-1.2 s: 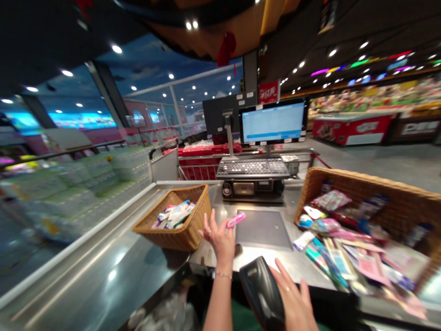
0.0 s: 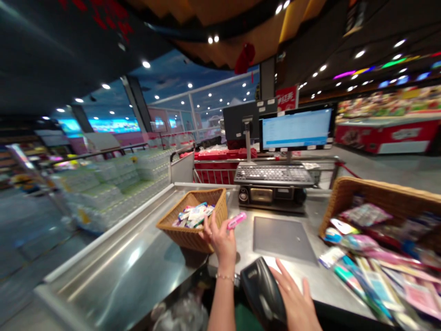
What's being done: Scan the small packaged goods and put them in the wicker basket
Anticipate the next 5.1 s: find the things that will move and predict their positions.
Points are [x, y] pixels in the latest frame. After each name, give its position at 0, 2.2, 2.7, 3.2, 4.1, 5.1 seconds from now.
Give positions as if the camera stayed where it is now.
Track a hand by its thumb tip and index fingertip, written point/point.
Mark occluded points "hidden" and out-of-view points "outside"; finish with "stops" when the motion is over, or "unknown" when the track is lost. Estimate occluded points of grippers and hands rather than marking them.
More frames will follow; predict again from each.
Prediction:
black handheld barcode scanner: [263, 289] hidden hidden hidden [268, 292] [296, 302]
small pink packet: [236, 221] [204, 216] hidden hidden hidden hidden
left hand: [227, 227]/[231, 222] [203, 222]/[200, 215] [210, 223]/[209, 216] [219, 224]/[218, 217] [240, 229]/[240, 221] [277, 242]/[276, 233]

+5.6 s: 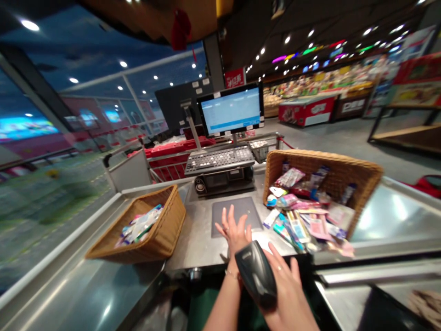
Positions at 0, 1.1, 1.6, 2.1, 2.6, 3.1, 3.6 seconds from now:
black handheld barcode scanner: [256, 273] [284, 275] [285, 274] [282, 274] [277, 274] [276, 274] [271, 276]
long blue packet: [289, 230] [289, 230] [281, 223] [272, 224] [257, 227] [256, 228] [243, 217]
left hand: [246, 227]/[246, 218] [285, 237]/[288, 229] [294, 242]/[300, 240] [267, 235]/[266, 227] [243, 229]/[243, 230] [243, 235]/[243, 231] [231, 224]/[233, 222]
right hand: [260, 285]/[252, 255] [289, 285]/[281, 257] [289, 284]/[283, 256] [286, 284]/[277, 259] [285, 288]/[275, 260] [282, 288]/[272, 259] [276, 288]/[270, 260]

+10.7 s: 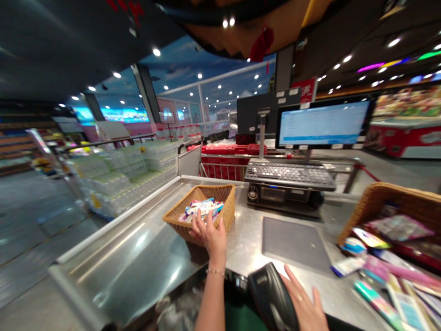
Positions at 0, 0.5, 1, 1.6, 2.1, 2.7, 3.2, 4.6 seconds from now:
black handheld barcode scanner: hidden [278, 297] [288, 301] [304, 309] [319, 317] [339, 328] outside outside
left hand: [218, 218]/[213, 212] [229, 218]/[224, 210] [242, 221]/[238, 213] [257, 225]/[255, 216] [271, 229]/[268, 220] [288, 234]/[285, 224] [305, 240]/[302, 229] [369, 291]/[378, 288]

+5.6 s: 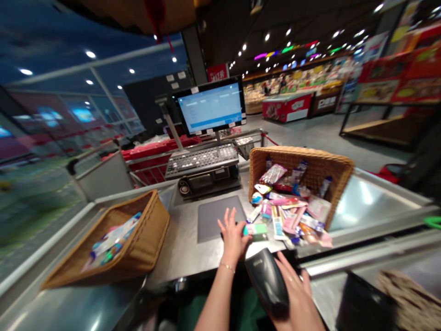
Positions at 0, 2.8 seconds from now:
black handheld barcode scanner: [267, 281] [217, 289]
long green and pink packet: [255, 229] [187, 217]
left hand: [248, 237]/[247, 227] [183, 227]/[180, 217]
right hand: [277, 298]/[265, 263] [224, 290]/[215, 274]

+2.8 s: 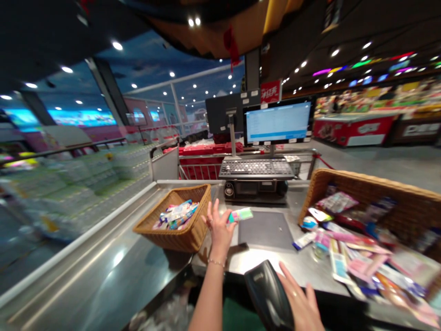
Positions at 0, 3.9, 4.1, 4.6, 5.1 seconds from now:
black handheld barcode scanner: [269, 294] hidden [255, 291] [269, 296] [286, 298]
long green and pink packet: [240, 215] [181, 210] stops
left hand: [233, 222]/[233, 212] [206, 217]/[201, 206] [213, 217]/[209, 207] [234, 219]/[230, 208] [255, 223]/[253, 210]

